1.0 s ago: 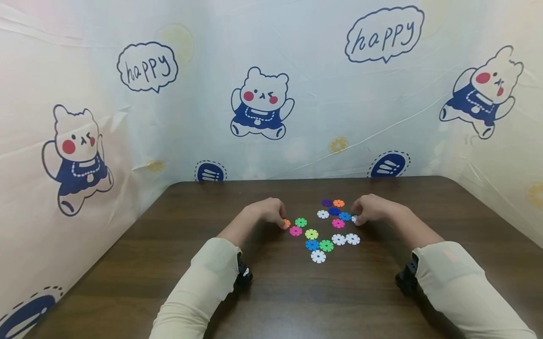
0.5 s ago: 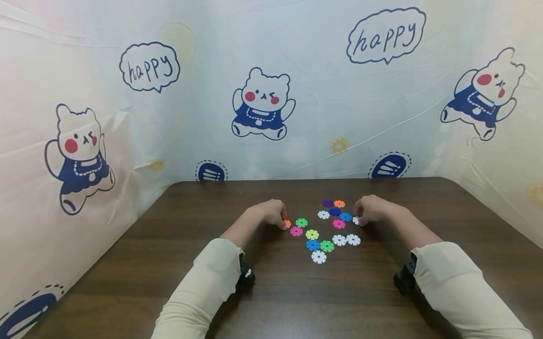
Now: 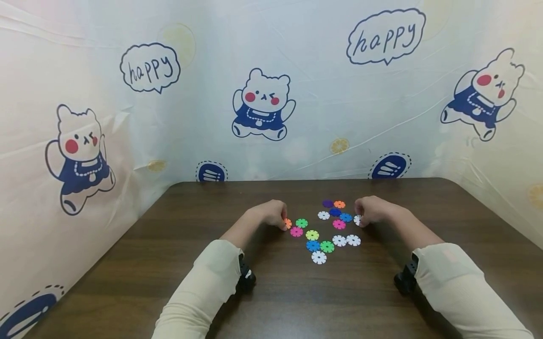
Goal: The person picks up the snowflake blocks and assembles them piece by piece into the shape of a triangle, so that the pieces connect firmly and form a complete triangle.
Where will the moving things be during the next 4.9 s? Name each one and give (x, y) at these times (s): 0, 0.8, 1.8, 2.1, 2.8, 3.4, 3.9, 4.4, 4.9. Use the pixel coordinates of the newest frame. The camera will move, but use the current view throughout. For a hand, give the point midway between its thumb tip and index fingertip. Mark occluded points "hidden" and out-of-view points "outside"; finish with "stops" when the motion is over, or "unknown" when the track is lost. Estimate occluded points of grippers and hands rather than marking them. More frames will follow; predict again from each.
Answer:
orange snowflake block: (287, 224) (288, 219) (313, 204) (312, 203) (315, 201) (315, 200) (311, 197) (307, 191) (307, 191)
white snowflake block: (358, 220) (348, 214) (326, 202) (325, 202) (325, 201) (323, 200) (320, 196) (316, 190) (316, 190)
left hand: (277, 225) (279, 218) (304, 207) (304, 206) (306, 205) (306, 204) (302, 200) (297, 195) (297, 195)
right hand: (351, 221) (343, 213) (324, 201) (322, 201) (321, 200) (319, 200) (330, 194) (339, 208) (339, 215)

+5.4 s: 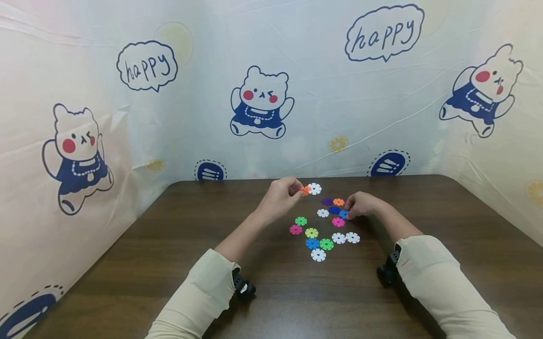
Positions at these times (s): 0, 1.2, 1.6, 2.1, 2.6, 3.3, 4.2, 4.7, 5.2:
blue snowflake block: (344, 214) (338, 195) (330, 197) (330, 197) (328, 197) (325, 196) (323, 197) (321, 197) (302, 190)
left hand: (296, 194) (297, 198) (299, 200) (299, 201) (299, 201) (299, 202) (312, 197) (311, 198) (292, 190)
right hand: (339, 214) (333, 195) (326, 195) (326, 195) (324, 196) (320, 198) (316, 199) (316, 199) (324, 224)

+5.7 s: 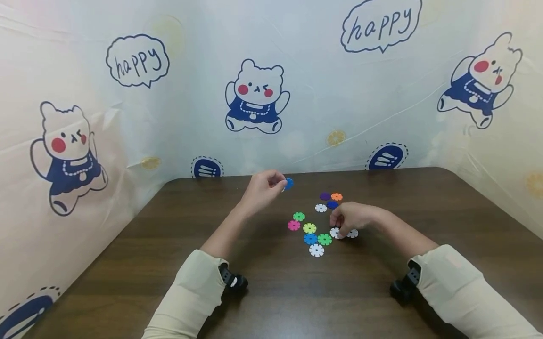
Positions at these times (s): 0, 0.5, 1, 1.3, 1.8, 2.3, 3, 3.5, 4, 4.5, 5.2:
blue snowflake block: (288, 184) (288, 183) (293, 186) (296, 189) (303, 193) (308, 196) (310, 194) stops
white snowflake block: (336, 233) (336, 233) (335, 228) (329, 216) (324, 199) (321, 195) (318, 192) stops
left hand: (279, 184) (279, 184) (284, 186) (286, 190) (294, 194) (298, 196) stops
right hand: (328, 232) (330, 234) (329, 225) (325, 214) (320, 199) (318, 194) (315, 191) (313, 192) (313, 190) (323, 187) (328, 196)

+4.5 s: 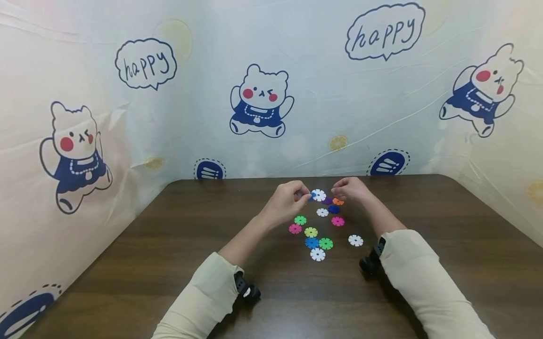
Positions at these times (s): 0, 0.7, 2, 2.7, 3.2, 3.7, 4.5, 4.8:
orange snowflake block: (338, 201) (337, 201) (338, 196) (333, 192) (334, 194) (333, 193) (326, 192) (327, 194)
right hand: (326, 191) (330, 200) (335, 195) (331, 192) (332, 194) (329, 195) (321, 196) (323, 202)

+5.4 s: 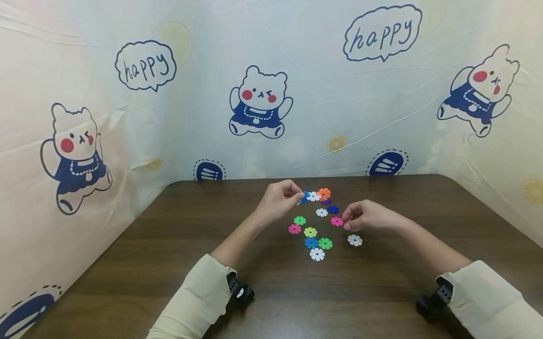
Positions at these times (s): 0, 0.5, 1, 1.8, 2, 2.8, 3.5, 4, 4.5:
white snowflake block: (355, 240) (355, 240) (352, 240) (354, 240) (355, 240) (348, 210) (341, 193) (337, 191) (335, 193)
right hand: (337, 225) (344, 236) (345, 243) (348, 242) (349, 242) (343, 210) (337, 193) (332, 191) (330, 193)

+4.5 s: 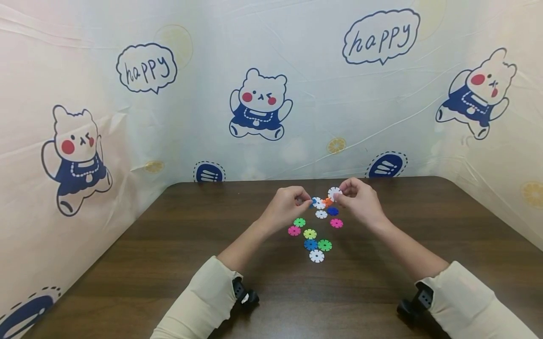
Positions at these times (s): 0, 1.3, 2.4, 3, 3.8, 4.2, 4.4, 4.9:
orange snowflake block: hidden hidden (311, 174) (308, 166) (310, 159) (304, 153) stops
white snowflake block: hidden hidden (315, 181) (311, 174) (313, 169) (306, 164) stops
blue snowflake block: (314, 202) hidden (322, 181) (314, 181) (314, 178) (309, 173) stops
white snowflake block: (319, 202) (318, 201) (322, 187) (316, 185) (315, 186) (311, 183) stops
orange snowflake block: (327, 202) (325, 198) (326, 188) (320, 191) stops
left hand: (304, 204) (306, 204) (303, 188) (309, 194) stops

